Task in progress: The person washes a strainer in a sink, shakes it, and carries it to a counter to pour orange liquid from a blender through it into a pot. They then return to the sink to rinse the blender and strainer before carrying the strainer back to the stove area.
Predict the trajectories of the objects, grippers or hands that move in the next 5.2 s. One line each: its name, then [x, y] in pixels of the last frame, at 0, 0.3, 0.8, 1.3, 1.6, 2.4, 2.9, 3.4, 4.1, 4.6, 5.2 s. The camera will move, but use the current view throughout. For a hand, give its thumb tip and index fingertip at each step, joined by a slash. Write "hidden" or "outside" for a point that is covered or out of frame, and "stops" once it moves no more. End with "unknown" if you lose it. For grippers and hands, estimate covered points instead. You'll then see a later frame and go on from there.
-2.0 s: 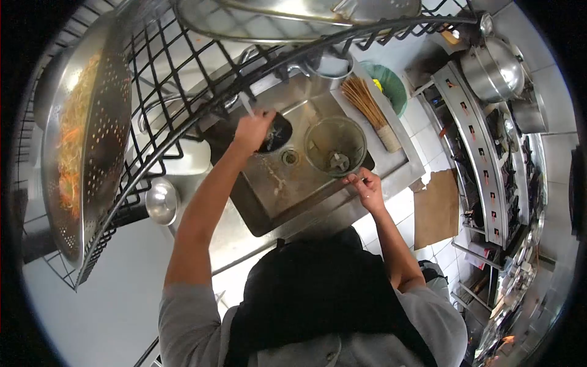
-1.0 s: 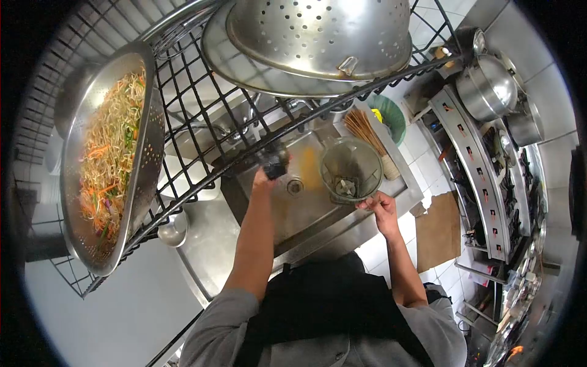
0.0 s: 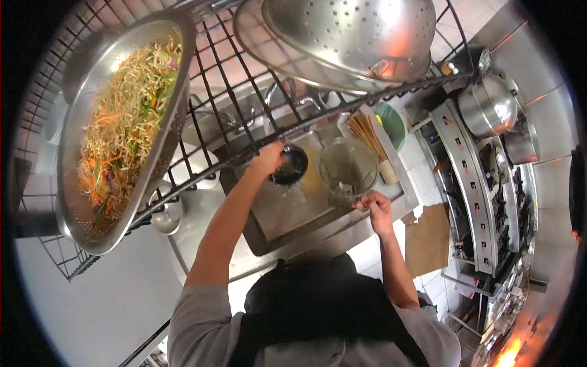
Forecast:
clear blender jar: [348, 171] [347, 170] [347, 170] [349, 171] [349, 171] [330, 168] [293, 165] [300, 161] [330, 174] [283, 239] [252, 262]
black blender lid: [288, 164] [277, 157] [293, 161] [284, 157] [279, 162] [263, 157] [231, 197] [217, 230] [232, 232] [245, 232] [222, 258]
left hand: [280, 156]/[281, 141] [271, 156]/[266, 143] [285, 150]/[282, 136] [277, 153]/[274, 136] [275, 156]/[264, 150] [260, 156]/[276, 151] [226, 193]/[248, 182] [208, 226]/[228, 212] [233, 234]/[230, 212] [244, 235]/[207, 208] [208, 296]/[195, 287]
right hand: [367, 199]/[369, 207] [365, 197]/[368, 206] [365, 197]/[363, 204] [367, 196]/[362, 202] [367, 196]/[365, 205] [352, 184]/[351, 191] [300, 161]/[309, 166] [276, 163]/[284, 153] [296, 195]/[293, 186] [284, 243]/[302, 224] [255, 236]/[263, 235]

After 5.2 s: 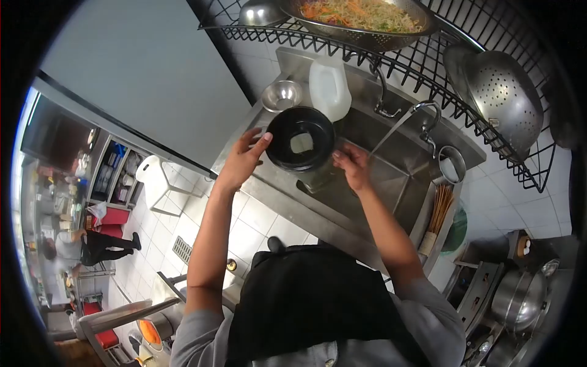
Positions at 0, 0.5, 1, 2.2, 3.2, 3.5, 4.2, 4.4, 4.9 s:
clear blender jar: [310, 165] [286, 155] [289, 155] [175, 183] [108, 231] [109, 241] [107, 241] [104, 233] [102, 192]
black blender lid: [300, 139] [269, 134] [267, 133] [170, 172] [99, 226] [104, 241] [103, 245] [101, 236] [100, 187]
long-handled mesh strainer: hidden hidden hidden [112, 305] [122, 317] [128, 320] [136, 323] stops
left hand: [270, 136]/[262, 130] [245, 135]/[247, 132] [253, 127]/[250, 128] [148, 173]/[153, 171] [117, 266]/[114, 267] [123, 268]/[120, 269] [97, 248]/[93, 257] [104, 247]/[102, 252] [101, 249]/[101, 250]
right hand: [335, 153]/[337, 161] [334, 138]/[329, 141] [407, 139]/[405, 137] [194, 177]/[198, 165] [99, 211]/[101, 214] [101, 227]/[102, 227] [100, 229]/[102, 230] [100, 221]/[103, 221] [104, 185]/[106, 188]

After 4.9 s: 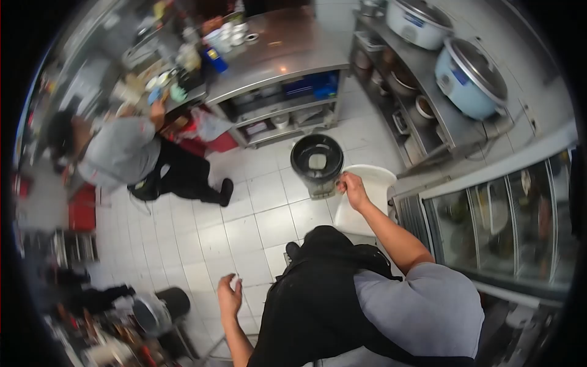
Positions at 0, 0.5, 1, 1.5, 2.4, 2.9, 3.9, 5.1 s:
clear blender jar: [319, 178] [371, 136] [368, 112] [376, 105] [391, 102] hidden hidden hidden
black blender lid: [317, 159] [383, 119] [379, 103] hidden hidden hidden hidden hidden
left hand: [239, 281]/[234, 276] [281, 177]/[281, 173] [328, 150]/[328, 150] [337, 148]/[338, 146] [335, 142]/[335, 142] [323, 128]/[324, 127] [359, 352]/outside outside
right hand: [342, 176]/[340, 186] [383, 138]/[378, 145] [379, 115]/[375, 118] [390, 107]/[387, 108] [395, 104]/[393, 107] [343, 125]/[343, 131] [244, 266]/[243, 263] outside

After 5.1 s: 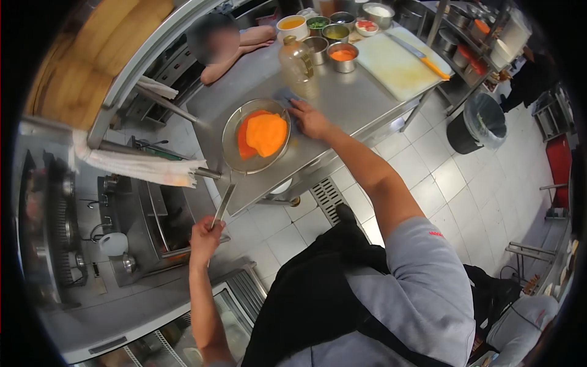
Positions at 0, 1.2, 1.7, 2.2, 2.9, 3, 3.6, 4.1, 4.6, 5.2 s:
long-handled mesh strainer: [257, 136] [257, 131] [253, 140] [258, 134] [239, 96] [236, 96] [235, 97] [246, 120] [253, 135] [267, 141]
blue-grey cloth: [287, 99] [313, 155] [353, 107] stops
left hand: [222, 223]/[223, 225] [230, 226]/[235, 221] [251, 227]/[259, 224] [245, 258]/[252, 253] [256, 282]/[255, 283] [261, 284]/[263, 288] [264, 280]/[264, 281] [254, 283]/[256, 287] [260, 287]/[256, 284] [281, 260]/[279, 260]
right hand: [300, 121]/[290, 110] [318, 149]/[309, 141] [274, 207]/[273, 213] [282, 197]/[277, 202] [252, 198]/[248, 200] [246, 200]/[242, 202] [244, 196]/[242, 198] [267, 198]/[265, 198] [279, 202]/[276, 202] [310, 196]/[308, 199]

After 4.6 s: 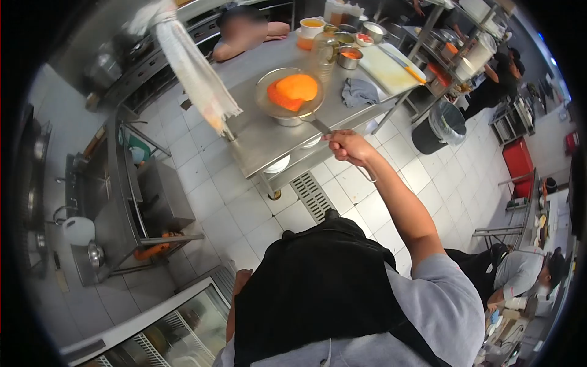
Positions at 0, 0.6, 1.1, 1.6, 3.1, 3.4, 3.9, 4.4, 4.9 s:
long-handled mesh strainer: [290, 94] [329, 92] [429, 111] [486, 105] [438, 130] [353, 193] [180, 248] [91, 219] [90, 188]
left hand: [257, 275]/[251, 273] [289, 233]/[286, 234] [316, 208]/[314, 210] [348, 199]/[342, 201] [353, 269]/[349, 270] [344, 298]/[341, 299] [254, 261]/[264, 253] [125, 225]/[133, 220] [106, 215]/[107, 217]
right hand: [331, 138]/[325, 140] [353, 137]/[350, 141] [456, 165]/[450, 164] [485, 134]/[484, 133] [448, 159]/[444, 157] [394, 197]/[389, 201] [245, 243]/[252, 247] [132, 229]/[138, 236] [100, 166]/[101, 168]

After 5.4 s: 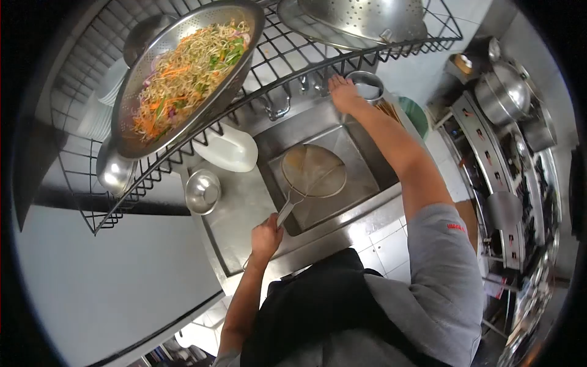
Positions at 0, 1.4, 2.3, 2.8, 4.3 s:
long-handled mesh strainer: [314, 171] [313, 157] [294, 158] [304, 165] [304, 148]
left hand: [281, 228]/[276, 217] [284, 210]/[278, 200] [279, 213]/[270, 206] [289, 207]/[295, 209] [308, 166]/[310, 168]
right hand: [336, 94]/[335, 86] [299, 113]/[295, 117] [299, 118]/[296, 119] [299, 111]/[295, 113] [304, 105]/[297, 104]

